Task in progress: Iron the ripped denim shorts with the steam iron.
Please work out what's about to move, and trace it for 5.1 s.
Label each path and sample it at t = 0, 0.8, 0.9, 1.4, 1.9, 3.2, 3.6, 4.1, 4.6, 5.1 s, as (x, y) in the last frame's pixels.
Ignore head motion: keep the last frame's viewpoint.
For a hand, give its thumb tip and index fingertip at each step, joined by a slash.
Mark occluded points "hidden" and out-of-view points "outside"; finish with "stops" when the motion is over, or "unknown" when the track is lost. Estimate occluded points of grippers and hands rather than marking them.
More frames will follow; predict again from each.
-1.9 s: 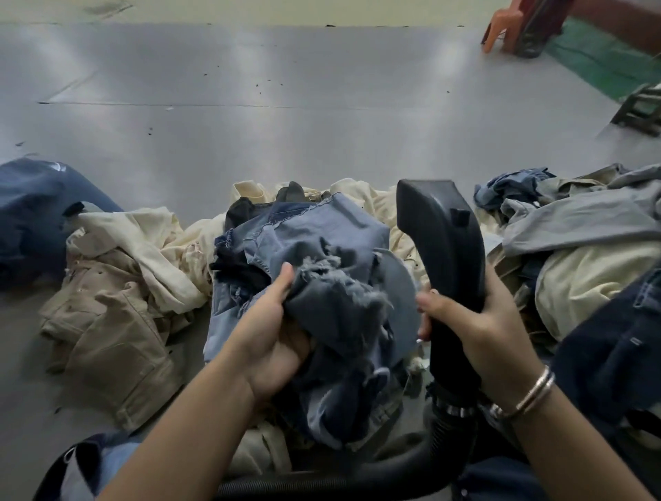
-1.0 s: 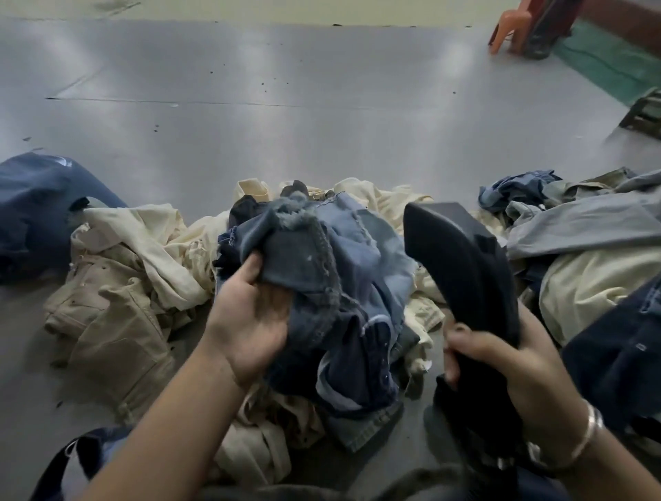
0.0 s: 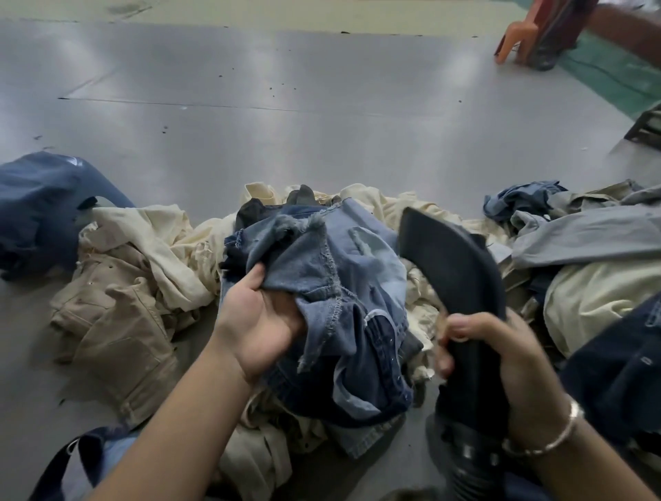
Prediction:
black steam iron with hose: (471, 315) (427, 344) (411, 348) (424, 328) (456, 294) (479, 267) (494, 285) (539, 282) (478, 298) (477, 296)
ripped denim shorts with frayed hems: (333, 310) (328, 303) (328, 306) (327, 298) (345, 306) (392, 308) (327, 311) (324, 295) (318, 295) (331, 299)
left hand: (271, 259)/(319, 253) (287, 257)/(336, 257) (290, 259)/(339, 258) (286, 251)/(334, 249) (298, 252)/(343, 253) (378, 323)/(371, 297) (291, 239)/(299, 239) (265, 254)/(258, 235) (312, 298)/(301, 265) (345, 245)/(343, 241)
right hand: (443, 333)/(439, 340) (408, 396)/(403, 369) (383, 380)/(388, 361) (398, 363)/(397, 342) (419, 319)/(426, 304) (457, 292)/(455, 285) (465, 302)/(471, 296) (509, 282)/(516, 289) (445, 307)/(454, 291) (440, 308)/(453, 291)

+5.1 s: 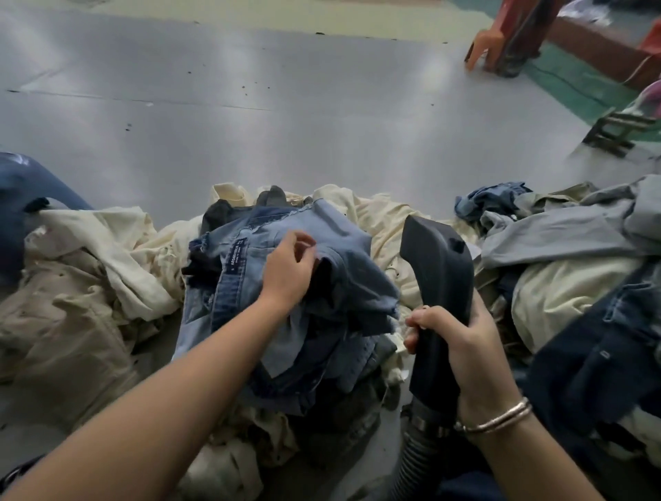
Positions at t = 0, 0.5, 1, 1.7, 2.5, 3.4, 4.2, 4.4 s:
black steam iron with hose: (444, 300) (441, 296) (519, 294) (401, 314) (429, 325) (376, 373) (383, 342) (456, 290)
ripped denim shorts with frayed hems: (299, 305) (306, 294) (342, 228) (327, 290) (315, 351) (305, 360) (304, 360) (292, 345)
left hand: (314, 248)/(311, 244) (316, 298)/(316, 298) (261, 122)/(272, 137) (303, 327)/(305, 315) (263, 357)/(281, 327) (254, 362)/(273, 329) (250, 367)/(270, 335) (204, 304)/(220, 266)
right hand: (407, 313)/(420, 295) (402, 311)/(417, 290) (463, 310)/(467, 292) (378, 364)/(373, 319) (395, 329)/(407, 332) (352, 382)/(361, 382) (360, 344)/(365, 343) (429, 289)/(437, 290)

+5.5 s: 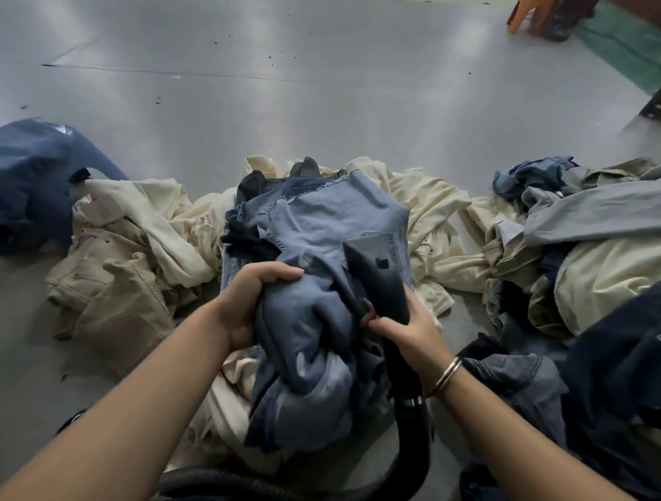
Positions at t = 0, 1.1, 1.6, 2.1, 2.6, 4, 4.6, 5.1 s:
black steam iron with hose: (388, 300) (418, 284) (414, 272) (474, 243) (449, 288) (411, 321) (444, 290) (438, 298)
ripped denim shorts with frayed hems: (310, 346) (304, 338) (328, 305) (335, 301) (328, 317) (334, 307) (339, 313) (339, 318)
left hand: (310, 278)/(326, 286) (279, 282)/(273, 286) (295, 203)/(326, 216) (287, 276)/(265, 248) (323, 306)/(341, 280) (304, 235)/(333, 245) (304, 240)/(337, 258) (309, 244)/(347, 261)
right hand: (364, 323)/(368, 291) (391, 309)/(394, 278) (387, 292)/(390, 246) (441, 251)/(451, 238) (413, 305)/(423, 280) (387, 359)/(380, 328) (414, 300)/(424, 292) (402, 310)/(414, 307)

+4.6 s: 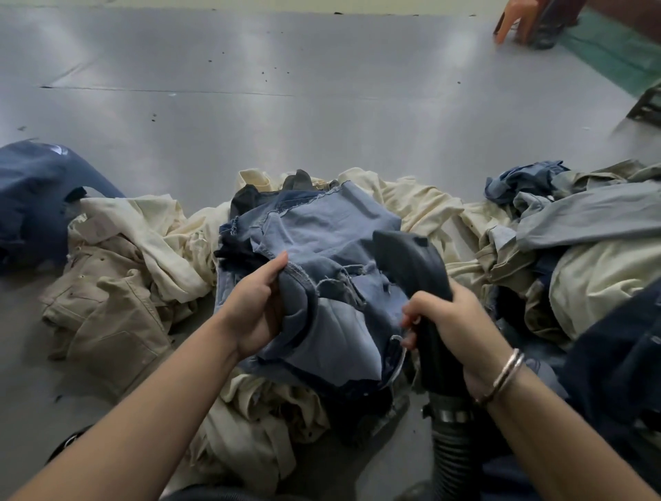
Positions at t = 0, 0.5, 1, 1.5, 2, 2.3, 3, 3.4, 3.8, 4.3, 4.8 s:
black steam iron with hose: (430, 300) (424, 308) (475, 276) (466, 292) (467, 285) (412, 356) (477, 280) (500, 262) (450, 308) (375, 407) (394, 378)
ripped denim shorts with frayed hems: (328, 325) (327, 330) (333, 285) (342, 315) (341, 317) (330, 312) (326, 295) (350, 288) (351, 310) (366, 315) (360, 337)
left hand: (292, 254)/(325, 270) (297, 257)/(335, 273) (332, 186)/(348, 174) (307, 359)/(287, 302) (306, 258)/(329, 272) (292, 260)/(319, 267) (272, 208)/(293, 224) (388, 346)/(383, 305) (290, 319)/(263, 314) (314, 325)/(330, 342) (308, 352)/(319, 352)
right hand: (400, 310)/(410, 303) (389, 321)/(400, 318) (441, 284)/(447, 283) (435, 300)/(438, 291) (425, 306)/(436, 295) (388, 402)/(379, 353) (437, 287)/(447, 285) (461, 274)/(475, 276) (417, 317)/(423, 305) (350, 430)/(361, 421) (369, 389)/(376, 391)

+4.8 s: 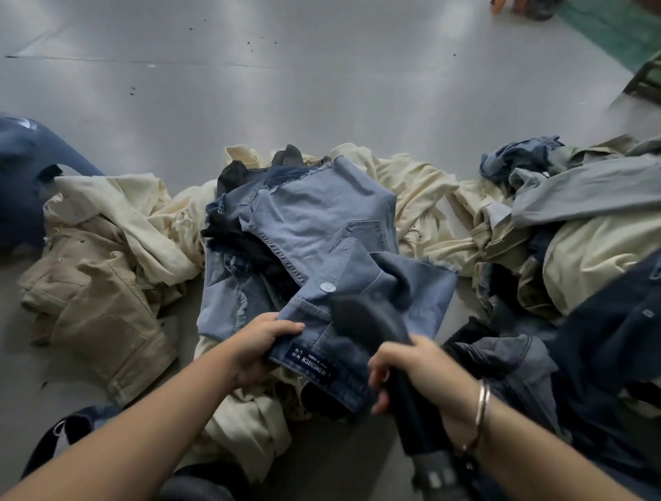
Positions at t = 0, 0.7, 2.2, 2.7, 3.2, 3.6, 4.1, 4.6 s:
black steam iron with hose: (393, 356) (445, 271) (469, 245) (449, 285) (409, 307) (338, 366) (390, 336) (395, 328)
ripped denim shorts with frayed hems: (356, 315) (346, 334) (518, 315) stops
light blue denim shorts with paper tag: (325, 217) (325, 217) (353, 219) (293, 265) (290, 267) stops
left hand: (303, 332)/(314, 332) (285, 321)/(289, 323) (361, 240)/(359, 233) (306, 378)/(315, 322) (316, 366)/(319, 342) (290, 353)/(226, 356) (283, 352)/(226, 352) (280, 324)/(291, 297)
right hand: (367, 368)/(374, 369) (421, 267)/(426, 266) (438, 257)/(444, 245) (416, 304)/(416, 274) (383, 321)/(381, 278) (320, 377)/(315, 332) (372, 342)/(372, 330) (373, 343)/(370, 320)

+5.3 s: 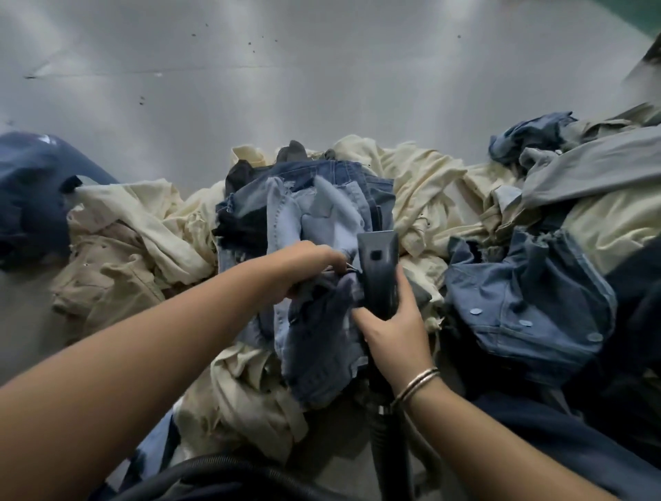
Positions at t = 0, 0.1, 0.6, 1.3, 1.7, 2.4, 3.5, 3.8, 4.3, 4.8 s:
black steam iron with hose: (380, 294) (391, 292) (400, 241) (354, 311) (365, 305) (413, 288) (444, 257) (442, 261) (507, 223) (465, 257)
light blue denim shorts with paper tag: (315, 289) (330, 291) (345, 299) (300, 255) (301, 278) (319, 310) (319, 255) (318, 246) (371, 165) (331, 259)
left hand: (347, 268)/(341, 277) (351, 277)/(354, 287) (297, 251)/(344, 259) (213, 224)/(243, 204) (232, 231)/(261, 213) (276, 298)/(301, 276) (316, 330)/(269, 279) (326, 322)/(275, 271) (344, 103)/(380, 105) (228, 289)/(221, 275)
right hand: (350, 307)/(386, 256) (362, 296)/(389, 252) (368, 254)/(377, 211) (337, 361)/(314, 305) (349, 364)/(331, 318) (390, 312)/(387, 293) (411, 272)/(414, 251) (408, 272)/(413, 252) (454, 241)/(465, 224) (426, 274)/(435, 254)

